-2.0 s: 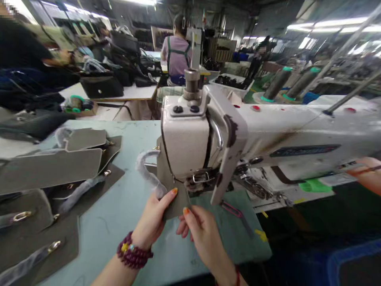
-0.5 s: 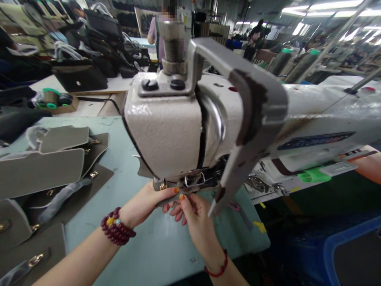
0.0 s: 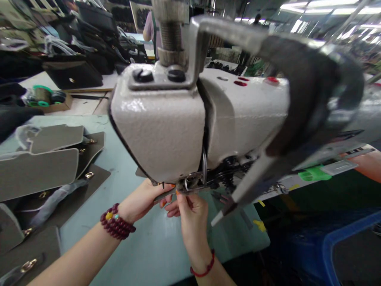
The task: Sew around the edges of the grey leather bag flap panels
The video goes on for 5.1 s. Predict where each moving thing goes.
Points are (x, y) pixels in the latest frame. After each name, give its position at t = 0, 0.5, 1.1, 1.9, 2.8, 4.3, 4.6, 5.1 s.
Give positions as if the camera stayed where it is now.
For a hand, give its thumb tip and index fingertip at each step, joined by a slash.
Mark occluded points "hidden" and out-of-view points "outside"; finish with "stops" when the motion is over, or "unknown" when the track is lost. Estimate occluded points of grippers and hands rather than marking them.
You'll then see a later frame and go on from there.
grey leather flap panel with wrapped handle: (158, 186) (156, 184) (142, 174) (142, 204) (158, 209) (157, 207) (131, 219) (132, 214)
pink thread snips: (235, 208) (235, 208) (235, 208) (235, 208) (223, 213) (233, 211) stops
left hand: (178, 186)/(174, 193) (175, 183)/(166, 202) (175, 188)/(176, 210) (184, 196)/(191, 212) (166, 152)/(169, 160) (166, 223)/(158, 202) (171, 212)/(176, 189) (172, 204)/(173, 187)
right hand: (179, 189)/(170, 204) (176, 190)/(167, 202) (180, 189)/(180, 211) (188, 191)/(195, 209) (227, 217)/(223, 210) (185, 208)/(180, 206) (186, 206)/(179, 217) (187, 197)/(186, 215)

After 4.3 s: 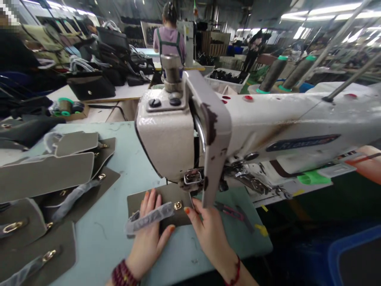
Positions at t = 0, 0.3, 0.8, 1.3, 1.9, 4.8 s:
grey leather flap panel with wrapped handle: (161, 207) (138, 215) (139, 211) (141, 207) (140, 207) (148, 205)
left hand: (169, 224)/(162, 202) (174, 211)/(178, 189) (175, 203)/(175, 188) (173, 200)/(169, 196) (173, 199)/(167, 197) unknown
right hand: (187, 208)/(182, 206) (187, 205)/(181, 216) (188, 197)/(187, 215) (195, 197)/(185, 210) (186, 202)/(179, 211) (186, 195)/(184, 209)

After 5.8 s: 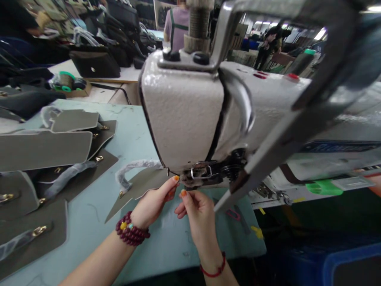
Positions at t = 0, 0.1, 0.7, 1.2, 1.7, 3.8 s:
grey leather flap panel with wrapped handle: (143, 186) (141, 191) (144, 214) (140, 204) (148, 232) (176, 227)
right hand: (184, 189)/(179, 203) (183, 192)/(179, 204) (188, 197)/(181, 193) (173, 182)/(164, 188) (178, 187)/(174, 201) (185, 205)/(185, 223)

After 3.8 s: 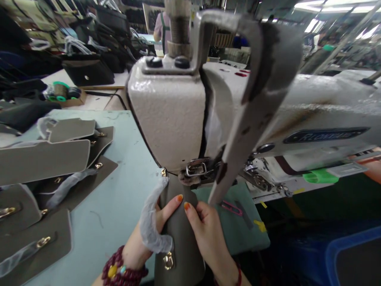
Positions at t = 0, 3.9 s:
grey leather flap panel with wrapped handle: (179, 226) (172, 202)
right hand: (186, 204)/(187, 222) (182, 194)/(182, 209)

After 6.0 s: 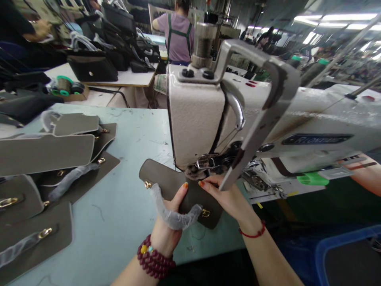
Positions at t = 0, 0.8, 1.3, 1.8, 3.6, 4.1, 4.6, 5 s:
grey leather flap panel with wrapped handle: (179, 195) (178, 189) (176, 189) (169, 190) (166, 181) (163, 180) (159, 191) (160, 189)
right hand: (201, 182)/(199, 188) (199, 181)/(196, 191) (190, 188)/(185, 195) (188, 191)/(187, 201) (187, 178)/(179, 192) (189, 184)/(182, 196) (198, 188)/(192, 198) (185, 183)/(186, 201)

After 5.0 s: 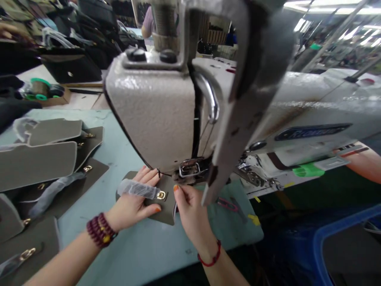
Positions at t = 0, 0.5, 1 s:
grey leather flap panel with wrapped handle: (150, 195) (129, 208) (127, 206)
left hand: (159, 209)/(163, 178) (173, 204)/(173, 180) (174, 196)/(173, 182)
right hand: (177, 186)/(179, 206) (182, 184)/(181, 198) (184, 194)/(178, 209)

